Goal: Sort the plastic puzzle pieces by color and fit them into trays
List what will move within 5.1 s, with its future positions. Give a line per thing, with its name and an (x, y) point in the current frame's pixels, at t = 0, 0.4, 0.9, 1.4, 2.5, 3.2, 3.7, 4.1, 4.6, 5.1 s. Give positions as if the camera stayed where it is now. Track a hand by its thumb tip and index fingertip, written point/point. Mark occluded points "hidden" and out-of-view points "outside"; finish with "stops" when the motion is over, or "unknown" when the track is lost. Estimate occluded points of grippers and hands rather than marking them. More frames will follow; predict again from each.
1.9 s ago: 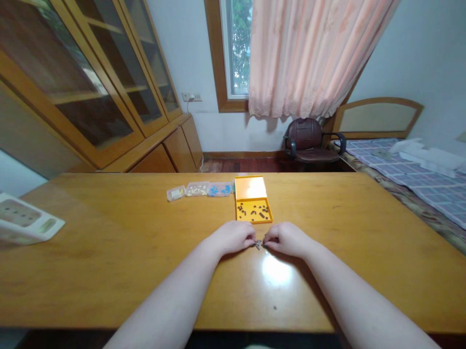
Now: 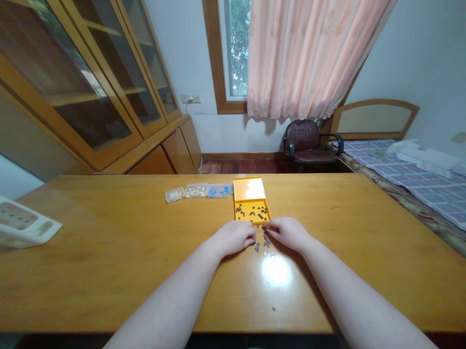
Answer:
small dark puzzle piece: (258, 244) (258, 244) (258, 244) (258, 244) (256, 246) (249, 218) hidden hidden hidden hidden
left hand: (253, 241)/(254, 242) (253, 241)/(253, 241) (251, 230)/(251, 230) (247, 221)/(250, 220) (254, 251)/(254, 250) (248, 220)/(249, 220) (255, 231)/(256, 231) (262, 249)/(267, 248) (256, 239)/(256, 238) (261, 242)/(259, 242)
right hand: (268, 231)/(264, 230) (270, 232)/(267, 234) (269, 226)/(267, 228) (262, 230)/(257, 230) (268, 229)/(267, 231) (268, 244)/(263, 243) (266, 231)/(263, 233) (270, 227)/(269, 228) (266, 242)/(262, 243) (267, 237)/(265, 240)

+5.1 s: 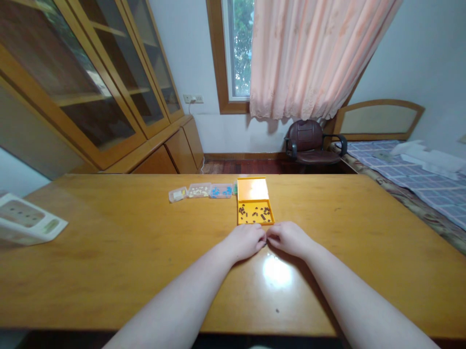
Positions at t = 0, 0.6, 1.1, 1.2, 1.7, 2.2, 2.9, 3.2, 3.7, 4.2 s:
small dark puzzle piece: (261, 247) (261, 247) (259, 246) (260, 246) (259, 243) (247, 238) (246, 239) (248, 235) (245, 210) (246, 208)
small dark puzzle piece: (271, 243) (271, 243) (271, 243) (271, 243) (271, 243) (271, 243) (271, 238) (268, 236) (263, 235) (264, 230)
small dark puzzle piece: hidden (269, 234) (268, 236) (269, 236) (271, 214) hidden hidden hidden hidden hidden
left hand: (265, 242)/(263, 243) (255, 226)/(256, 226) (259, 250)/(259, 241) (258, 250)/(259, 243) (256, 244)/(257, 242) (248, 235)/(246, 232) (244, 239)/(245, 241) (247, 235)/(247, 236) (243, 212)/(246, 211) (244, 211)/(246, 207)
right hand: (270, 238)/(269, 241) (273, 233)/(272, 235) (272, 240)/(267, 238) (271, 239)/(267, 238) (274, 219)/(271, 215) (273, 242)/(272, 238) (274, 238)/(270, 240) (273, 236)/(272, 240) (267, 240)/(262, 236) (267, 230)/(265, 228)

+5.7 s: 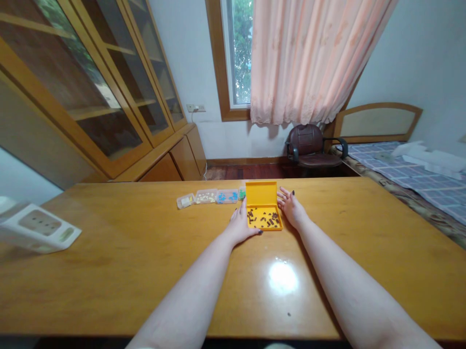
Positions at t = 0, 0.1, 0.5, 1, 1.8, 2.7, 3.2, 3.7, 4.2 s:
yellow hinged plastic case: (263, 211) (263, 212) (263, 218) (263, 220) (259, 221) stops
clear box of green pieces: (242, 194) (242, 194) (242, 194) (242, 194) (252, 192) (283, 195) (258, 212) stops
clear box of blue pieces: (227, 197) (227, 197) (227, 197) (227, 197) (226, 196) (229, 197) (231, 200) (231, 201) (249, 198)
left hand: (261, 232)/(246, 197) (261, 230)/(242, 195) (251, 215)/(244, 194) (260, 229)/(258, 209) (237, 209)/(237, 197) (232, 208)/(225, 196) (233, 209)/(228, 197) (232, 208)/(227, 198) (244, 206)/(241, 193)
right hand: (290, 191)/(279, 188) (291, 191)/(278, 191) (285, 198)/(274, 202) (266, 221)/(263, 204) (260, 197)/(257, 192) (283, 203)/(290, 191) (266, 220)/(265, 200) (268, 222)/(265, 200) (266, 224)/(267, 197)

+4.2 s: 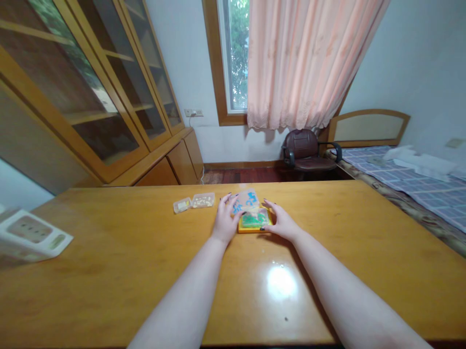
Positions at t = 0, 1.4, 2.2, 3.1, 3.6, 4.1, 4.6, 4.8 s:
clear box of blue pieces: (246, 202) (257, 218) stops
clear box of cream pieces: (203, 201) (204, 200) (225, 206) (250, 204) (255, 209) stops
small clear box of yellow pieces: (182, 205) (182, 205) (182, 205) (182, 205) (182, 205) (184, 204) (215, 207) (219, 207)
left hand: (241, 210)/(238, 197) (215, 208)/(206, 199) (225, 213)/(222, 202) (246, 213)/(244, 199) (251, 217)/(252, 205) (199, 205)/(184, 200) (219, 212)/(214, 200) (216, 211)/(216, 203)

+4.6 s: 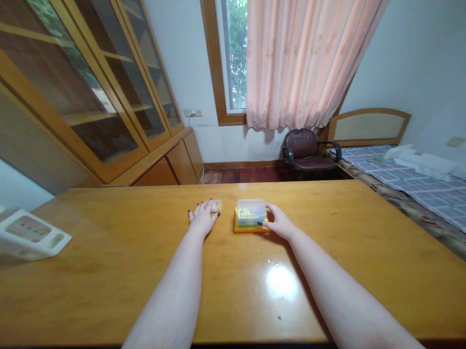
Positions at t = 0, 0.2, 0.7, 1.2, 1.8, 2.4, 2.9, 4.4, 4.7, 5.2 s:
yellow hinged plastic case: (251, 228) (251, 228) (251, 228) (251, 228) (252, 228) (253, 228) (253, 228) (262, 210) (274, 205) (301, 201)
clear box of green pieces: (251, 224) (251, 224) (251, 224) (251, 224) (252, 223) (252, 223) (252, 224) (263, 206) (276, 201) (304, 198)
clear box of blue pieces: (251, 219) (251, 219) (251, 219) (251, 219) (252, 219) (252, 219) (252, 219) (263, 202) (277, 197) (305, 194)
clear box of cream pieces: (251, 209) (251, 209) (251, 209) (251, 209) (252, 210) (252, 211) (252, 211) (264, 197) (278, 193) (307, 189)
small clear box of yellow pieces: (213, 207) (217, 207) (224, 196) (252, 205) (250, 204) (251, 204) (251, 204) (263, 191) (276, 188) (305, 183)
left hand: (216, 212)/(212, 200) (214, 211)/(214, 203) (224, 203)/(219, 194) (250, 211)/(250, 199) (245, 217)/(234, 194) (246, 217)/(237, 196) (246, 217)/(239, 197) (250, 226)/(234, 197) stops
right hand: (261, 222)/(260, 207) (261, 222)/(260, 207) (261, 222)/(260, 206) (261, 222)/(259, 207) (261, 222)/(259, 207) (260, 222)/(259, 207) (260, 222)/(260, 207) (265, 217)/(277, 195) (274, 211)/(293, 194) (297, 205)/(327, 200)

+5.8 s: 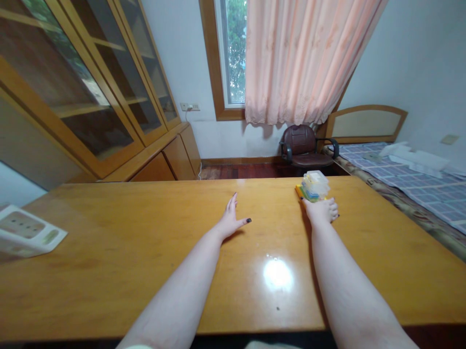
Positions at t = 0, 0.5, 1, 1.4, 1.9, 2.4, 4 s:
left hand: (250, 220)/(235, 194) (244, 209)/(234, 194) (234, 203)/(230, 196) (233, 204)/(230, 197) (236, 205)/(233, 197) (245, 213)/(242, 199) unknown
right hand: (303, 199)/(335, 199) (316, 191)/(345, 189) (301, 200)/(336, 192) (302, 201)/(335, 193) (306, 197)/(308, 191) (253, 215)/(255, 200) (293, 197)/(302, 191)

